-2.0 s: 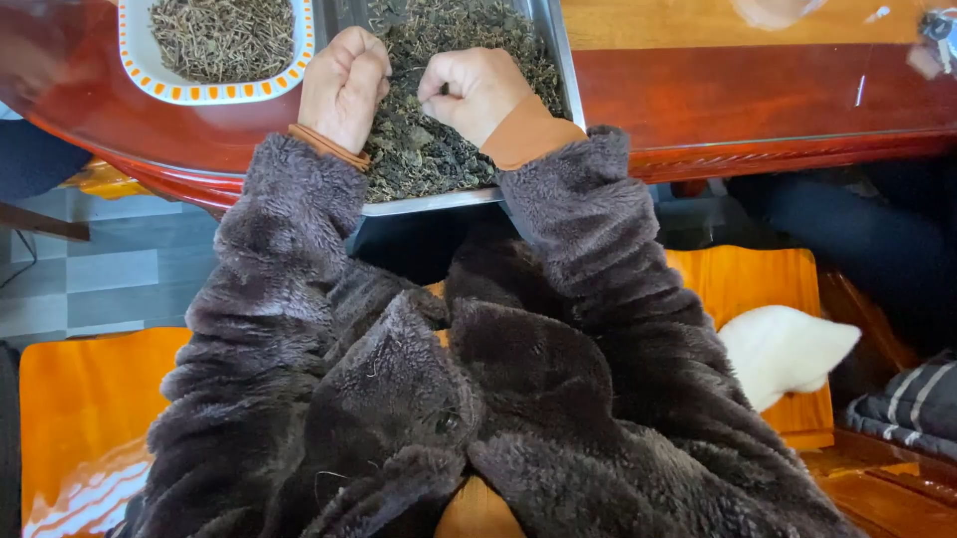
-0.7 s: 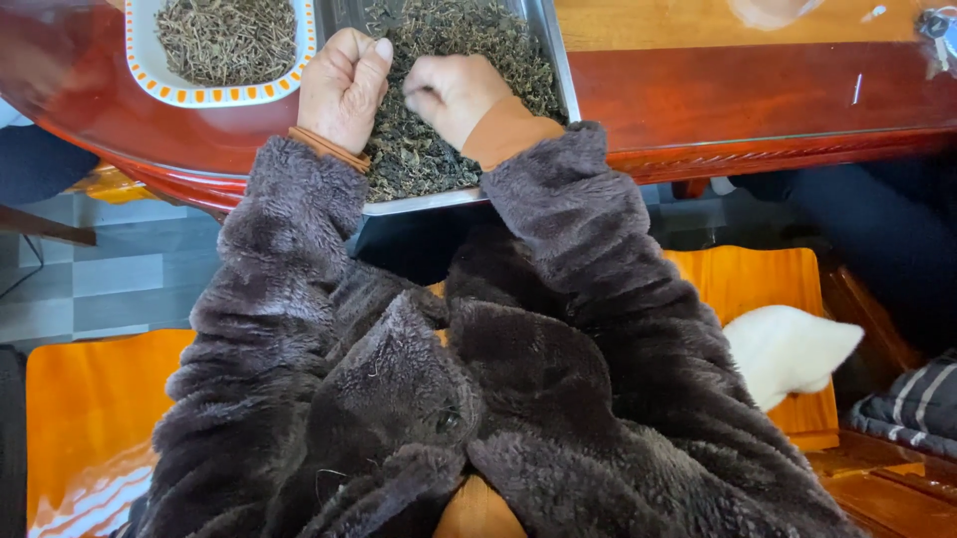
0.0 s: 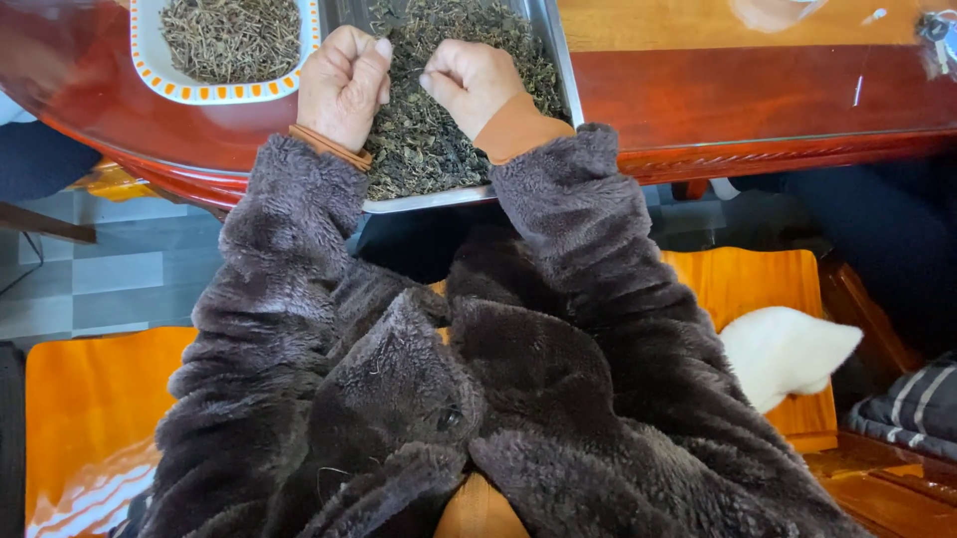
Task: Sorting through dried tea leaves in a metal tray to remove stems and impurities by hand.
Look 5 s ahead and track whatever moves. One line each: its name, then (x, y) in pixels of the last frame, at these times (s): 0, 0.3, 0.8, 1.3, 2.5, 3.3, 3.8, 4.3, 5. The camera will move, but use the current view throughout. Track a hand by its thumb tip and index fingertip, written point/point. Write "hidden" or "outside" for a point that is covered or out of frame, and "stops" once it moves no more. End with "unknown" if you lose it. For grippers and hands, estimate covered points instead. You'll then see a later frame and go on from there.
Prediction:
left hand: (387, 41)/(382, 73) (402, 60)/(391, 73) (387, 58)/(408, 58) (445, 116)/(434, 99) (386, 54)/(392, 71) (404, 56)/(397, 74) (386, 45)/(389, 74) (355, 29)/(361, 57) (433, 88)/(432, 90)
right hand: (424, 79)/(430, 87) (427, 117)/(442, 116) (428, 77)/(426, 87) (456, 47)/(454, 47) (429, 77)/(426, 80) (420, 116)/(427, 121) (420, 78)/(422, 83) (435, 63)/(444, 78) (439, 67)/(445, 51)

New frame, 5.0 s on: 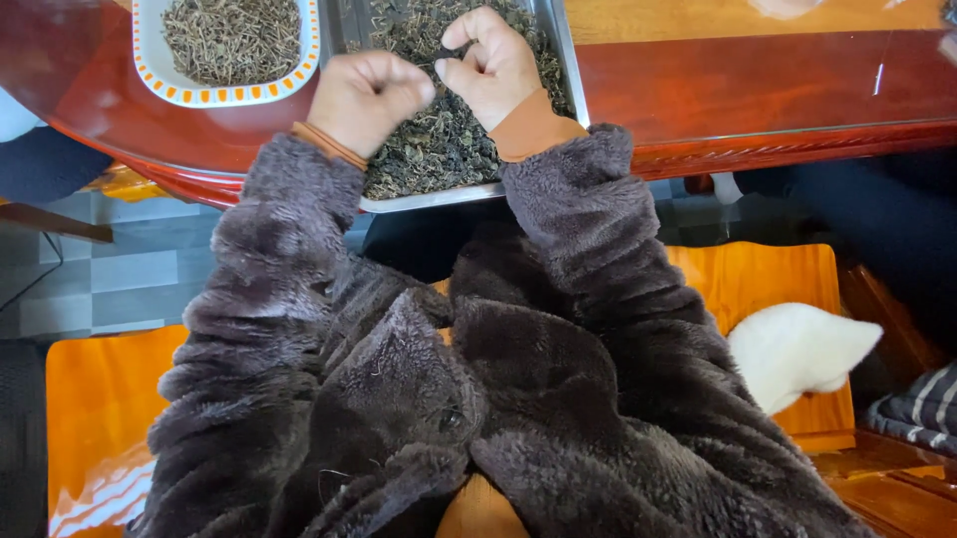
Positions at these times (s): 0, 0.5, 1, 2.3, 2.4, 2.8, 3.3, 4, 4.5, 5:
left hand: (435, 85)/(434, 87) (429, 121)/(430, 125) (398, 64)/(403, 84) (398, 63)/(418, 65) (422, 72)/(424, 85) (434, 105)/(418, 100) (426, 111)/(423, 93) (413, 66)/(419, 71) (415, 64)/(420, 82) (454, 129)/(441, 128)
right hand: (442, 64)/(447, 47) (438, 69)/(440, 60) (431, 84)/(429, 85) (453, 33)/(462, 67) (457, 30)/(461, 66) (447, 46)/(444, 67) (467, 69)/(446, 67) (452, 48)/(440, 53) (437, 62)/(439, 74) (461, 58)/(459, 44)

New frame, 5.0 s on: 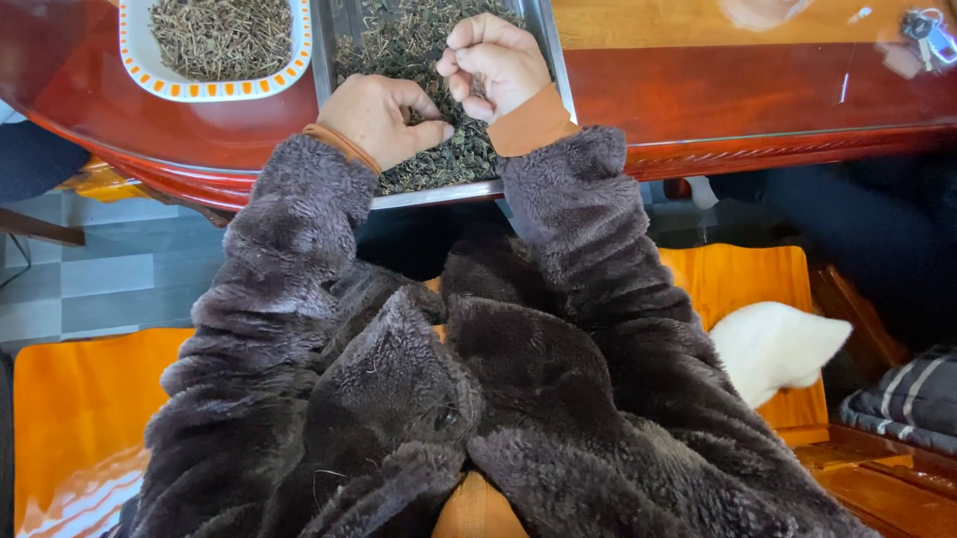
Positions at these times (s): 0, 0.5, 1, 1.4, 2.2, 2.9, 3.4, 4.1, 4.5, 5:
left hand: (450, 128)/(436, 128) (435, 108)/(423, 119) (439, 123)/(431, 129) (423, 75)/(418, 87) (407, 52)/(383, 88) (401, 52)/(384, 78) (404, 66)/(378, 78) (405, 66)/(400, 74) (398, 66)/(410, 66) (448, 135)/(441, 111)
right hand: (457, 59)/(456, 46) (463, 51)/(446, 44) (448, 88)/(439, 80) (443, 103)/(446, 107) (427, 98)/(432, 107) (430, 80)/(443, 92) (467, 69)/(440, 69) (432, 88)/(436, 98) (447, 75)/(450, 80) (467, 56)/(461, 61)

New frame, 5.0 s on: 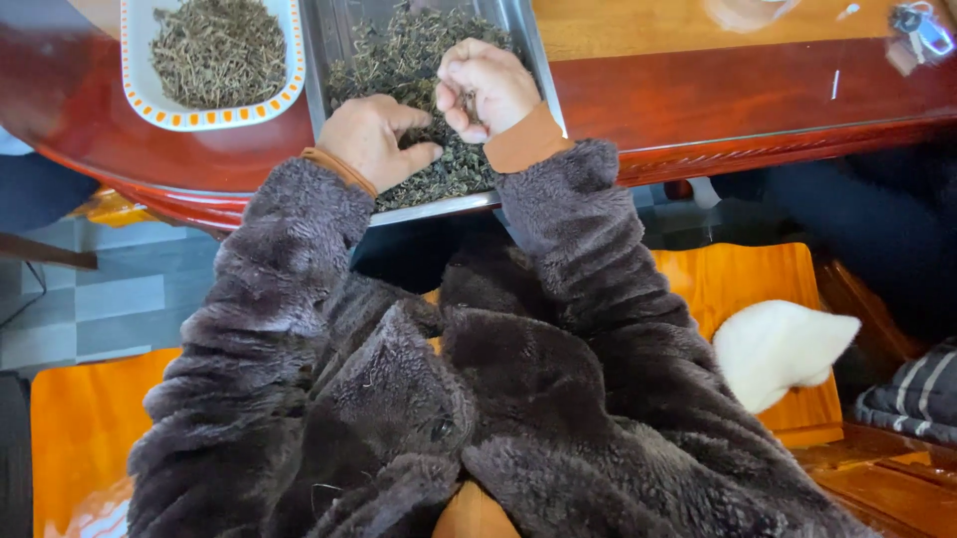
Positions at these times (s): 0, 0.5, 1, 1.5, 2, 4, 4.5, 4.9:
left hand: (438, 147)/(431, 124) (431, 114)/(424, 120) (413, 93)/(415, 94) (401, 88)/(408, 95) (413, 101)/(412, 110) unknown
right hand: (452, 71)/(445, 76) (463, 82)/(442, 66) (414, 95)/(416, 93) (431, 81)/(433, 93) (421, 92)/(433, 103) outside (429, 29)/(423, 40) (528, 61)/(523, 49)

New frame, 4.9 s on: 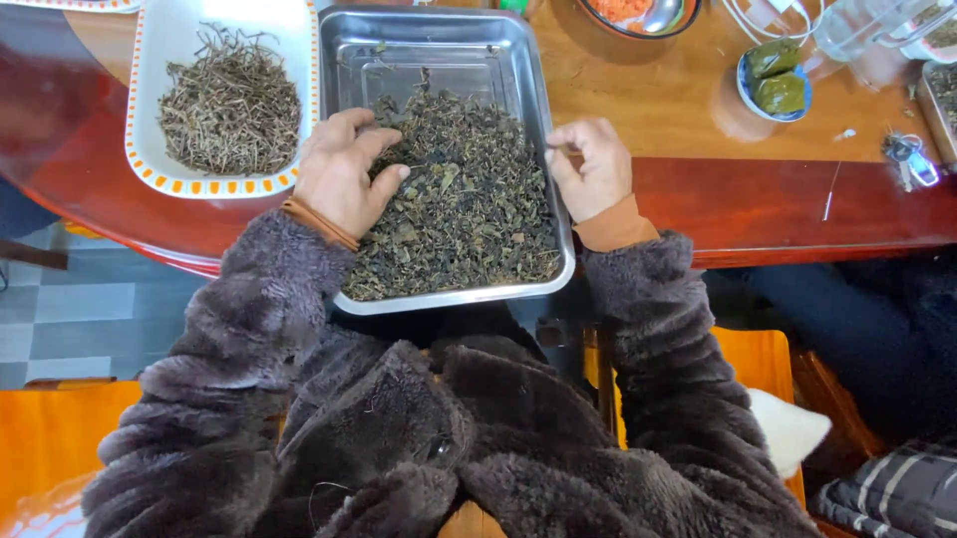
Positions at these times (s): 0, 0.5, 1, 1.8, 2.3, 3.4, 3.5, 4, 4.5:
pile of dried tea leaves: (455, 200) (455, 200) (460, 196) (457, 215) stops
left hand: (401, 166)/(396, 135) (410, 126)/(408, 100) (419, 129)/(413, 116) (420, 173)/(447, 162) (429, 190)/(433, 187) (446, 228)/(434, 222) (445, 229)/(435, 226) (432, 212)/(432, 217) (421, 213)/(425, 213)
right hand: (553, 148)/(550, 138) (553, 150)/(548, 135) (470, 92)/(500, 92) (485, 154)/(476, 196) (490, 189)/(487, 185) (506, 179)/(505, 184) (518, 172)/(515, 177) (528, 182)/(523, 172) (498, 192)/(493, 183)

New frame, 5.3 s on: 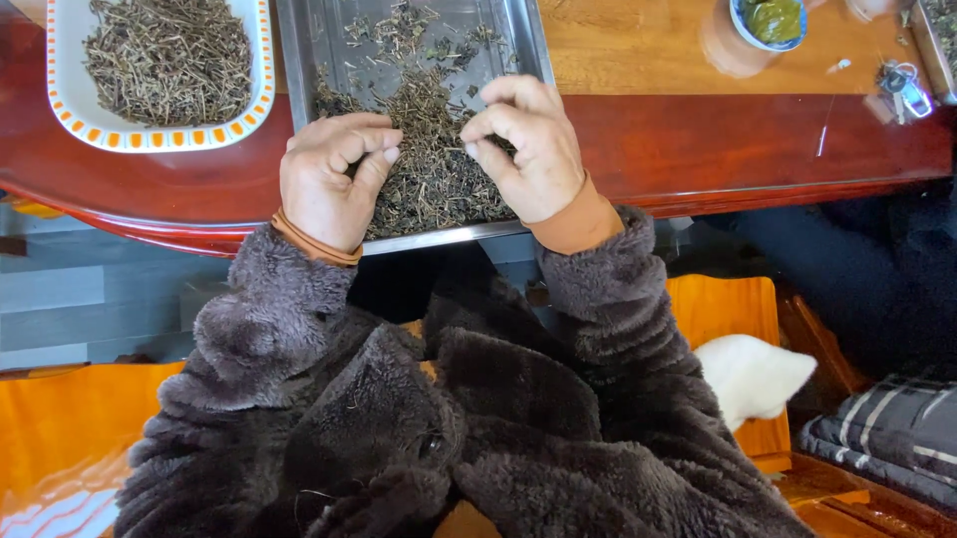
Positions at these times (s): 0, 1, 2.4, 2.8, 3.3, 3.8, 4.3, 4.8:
left hand: (398, 143)/(398, 138) (381, 140)/(379, 122) (416, 158)/(416, 148) (461, 200)/(454, 181) (450, 199)/(458, 178) (453, 194)/(451, 187) (436, 158)/(433, 157) (434, 160)/(431, 160)
right hand: (469, 143)/(467, 142) (457, 119)/(462, 132) (504, 121)/(507, 101) (534, 114)/(526, 107) (541, 127)/(529, 125) (536, 126)/(522, 113) (514, 124)/(502, 117) (439, 152)/(435, 148)

